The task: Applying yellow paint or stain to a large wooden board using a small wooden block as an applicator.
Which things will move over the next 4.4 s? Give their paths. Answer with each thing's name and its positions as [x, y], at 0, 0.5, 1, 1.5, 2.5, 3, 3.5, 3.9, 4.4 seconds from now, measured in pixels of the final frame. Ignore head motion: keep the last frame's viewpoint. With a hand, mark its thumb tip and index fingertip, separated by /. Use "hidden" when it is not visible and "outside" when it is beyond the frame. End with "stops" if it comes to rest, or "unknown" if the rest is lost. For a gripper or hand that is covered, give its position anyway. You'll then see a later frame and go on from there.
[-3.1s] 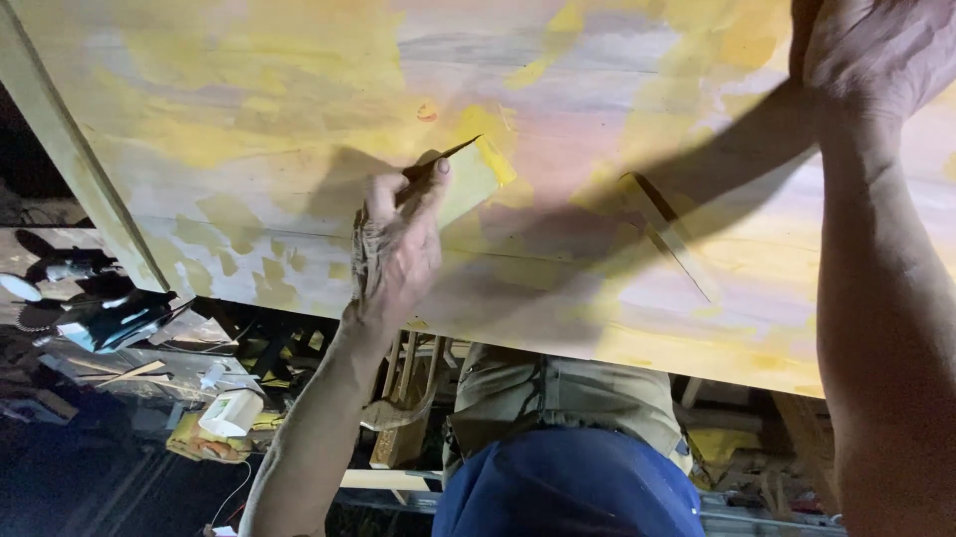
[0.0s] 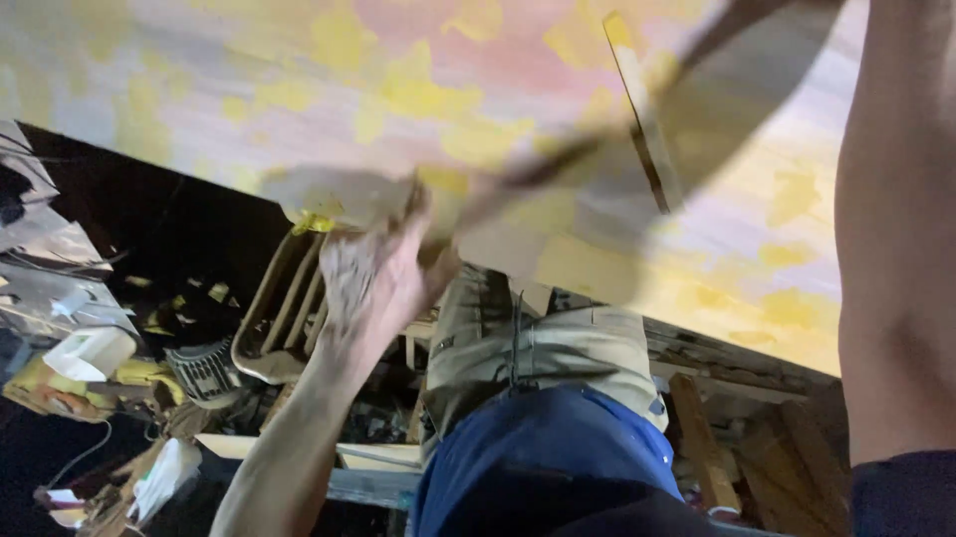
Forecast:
small flat rectangular applicator: [441, 201] [546, 254] [550, 370] [551, 373] [526, 247] [503, 282] [513, 252] [498, 253] [603, 260]
cup of yellow paint: hidden [727, 355] [647, 356] [568, 352] [686, 366] [700, 374] [711, 378] [744, 396] [775, 418]
left hand: [463, 243]/[432, 196] [525, 294]/[537, 246] [517, 397]/[540, 354] [527, 416]/[539, 367] [486, 282]/[510, 249] [476, 318]/[485, 282] [491, 287]/[508, 255] [474, 287]/[496, 257] [570, 277]/[598, 251]

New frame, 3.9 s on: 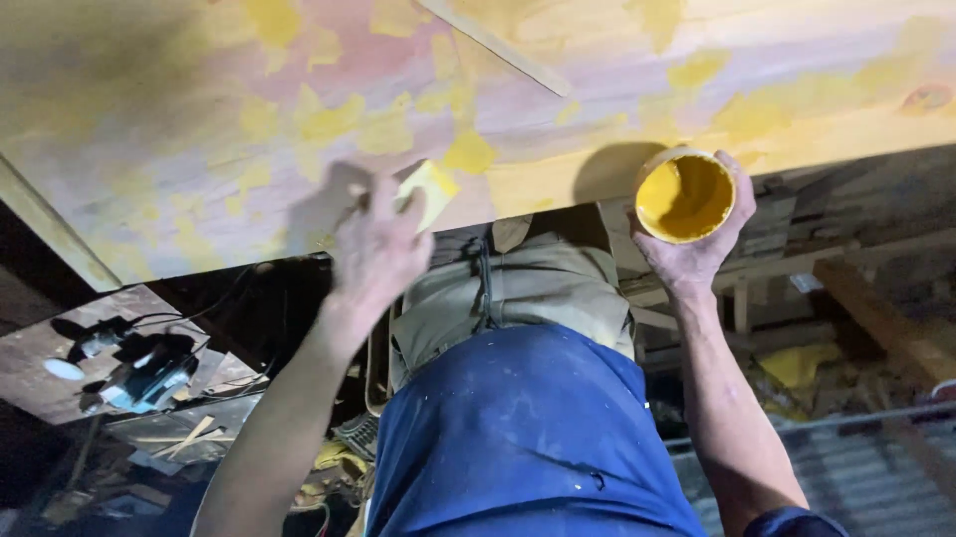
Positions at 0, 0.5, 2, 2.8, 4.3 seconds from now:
small flat rectangular applicator: [426, 194] [500, 152] [337, 286] [301, 235] [294, 207]
cup of yellow paint: [684, 195] [707, 196] [644, 76] stops
left hand: [425, 229]/[424, 197] [488, 181]/[487, 147] [357, 298]/[327, 289] [324, 249]/[289, 236] [301, 234]/[278, 214]
right hand: [638, 198]/[728, 165] [648, 212]/[756, 177] [547, 175]/[559, 169] [431, 141]/[441, 136] [345, 111]/[372, 92]

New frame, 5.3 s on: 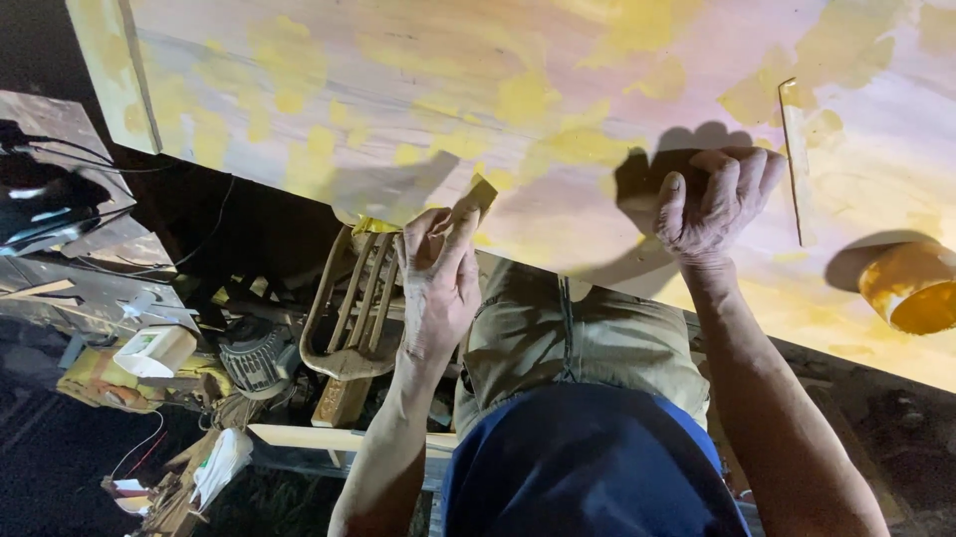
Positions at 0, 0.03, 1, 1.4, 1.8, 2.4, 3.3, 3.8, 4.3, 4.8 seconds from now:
small flat rectangular applicator: [474, 203] [477, 200] [483, 196] [569, 159] [439, 220] [466, 52] outside outside outside outside
left hand: [469, 241]/[470, 210] [471, 239]/[471, 208] [490, 224]/[487, 210] [559, 203]/[552, 179] [460, 248]/[434, 226] [476, 93]/[458, 58] outside outside outside outside
right hand: [679, 173]/[698, 169] [678, 172]/[697, 169] [671, 181]/[692, 168] [661, 186]/[686, 173] [651, 180]/[679, 168] [652, 190]/[680, 173] [645, 183]/[678, 171] stops

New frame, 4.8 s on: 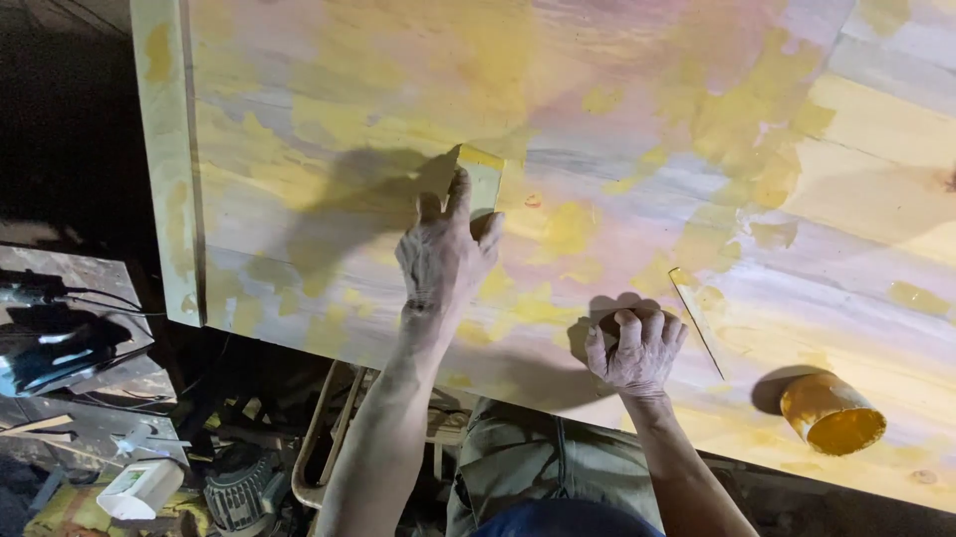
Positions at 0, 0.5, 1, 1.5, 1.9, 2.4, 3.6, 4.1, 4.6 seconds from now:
small flat rectangular applicator: [478, 182] [494, 197] [495, 208] [485, 205] [481, 168] [489, 141] [466, 242] [461, 325] [874, 482]
left hand: [501, 218]/[466, 176] [503, 233]/[480, 188] [510, 235]/[485, 195] [500, 233]/[466, 188] [498, 197]/[463, 146] [505, 179]/[470, 119] [482, 269]/[459, 216] [488, 347]/[467, 295] [824, 479]/[877, 468]
right hand: [591, 330]/[617, 322] [593, 330]/[616, 321] [592, 330]/[617, 321] [593, 330]/[617, 321] [591, 330]/[617, 322] [591, 331]/[615, 322] [587, 336]/[613, 325] [608, 358]/[624, 341] [781, 434]/[893, 459]

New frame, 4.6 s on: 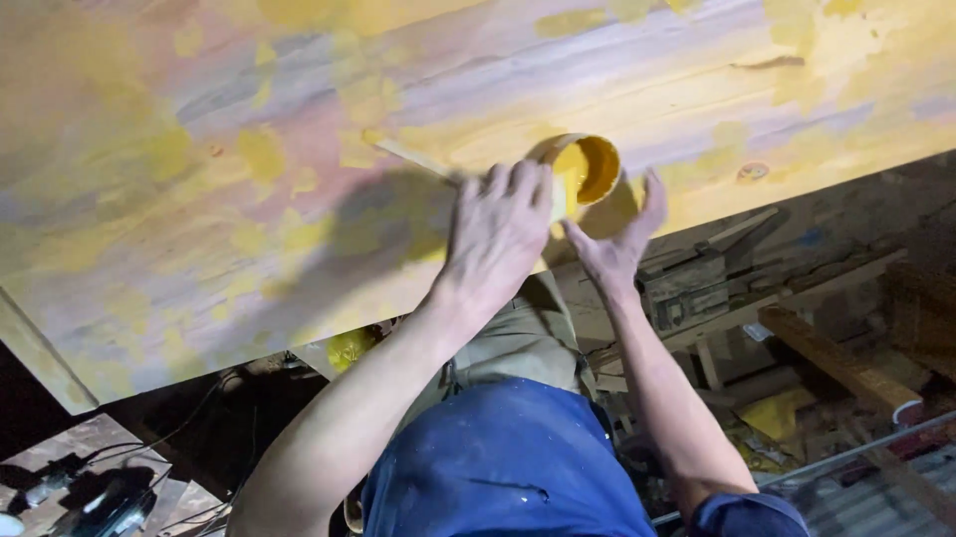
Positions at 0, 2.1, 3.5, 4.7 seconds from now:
small flat rectangular applicator: [557, 194] [193, 270] [174, 237] [218, 239]
left hand: [528, 219]/[543, 180] [223, 289]/[168, 283] [197, 249]/[156, 240] [240, 251]/[208, 245]
right hand: [563, 216]/[643, 173] outside [505, 15]/[515, 38] [517, 8]/[536, 13]

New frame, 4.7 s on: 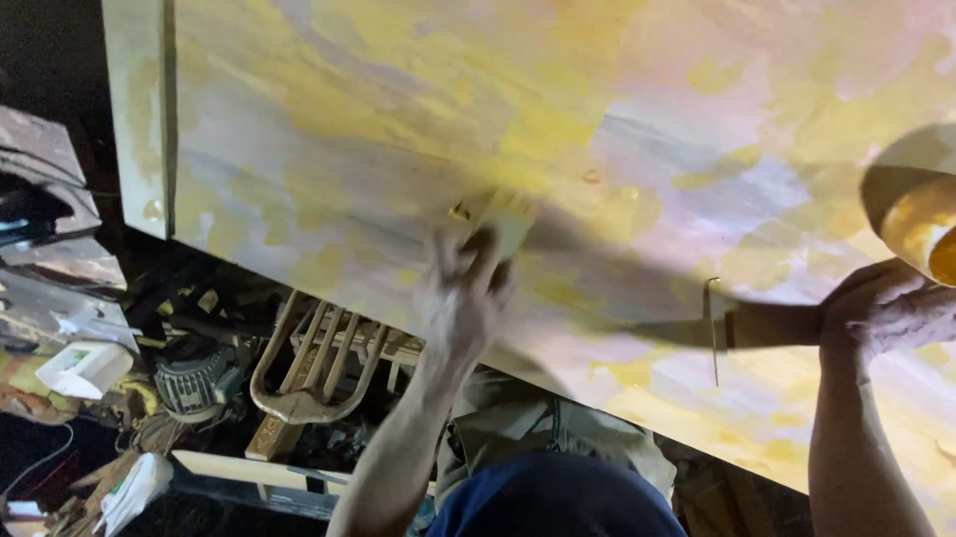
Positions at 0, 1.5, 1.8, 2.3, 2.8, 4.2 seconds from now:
small flat rectangular applicator: [505, 227] [653, 89] [710, 65] [684, 56] outside outside
left hand: [512, 256]/[495, 230] [628, 160]/[626, 90] [668, 74]/outside [643, 85]/[685, 8] [710, 49]/outside outside
right hand: [926, 285]/[924, 294] outside [935, 264]/outside outside outside outside

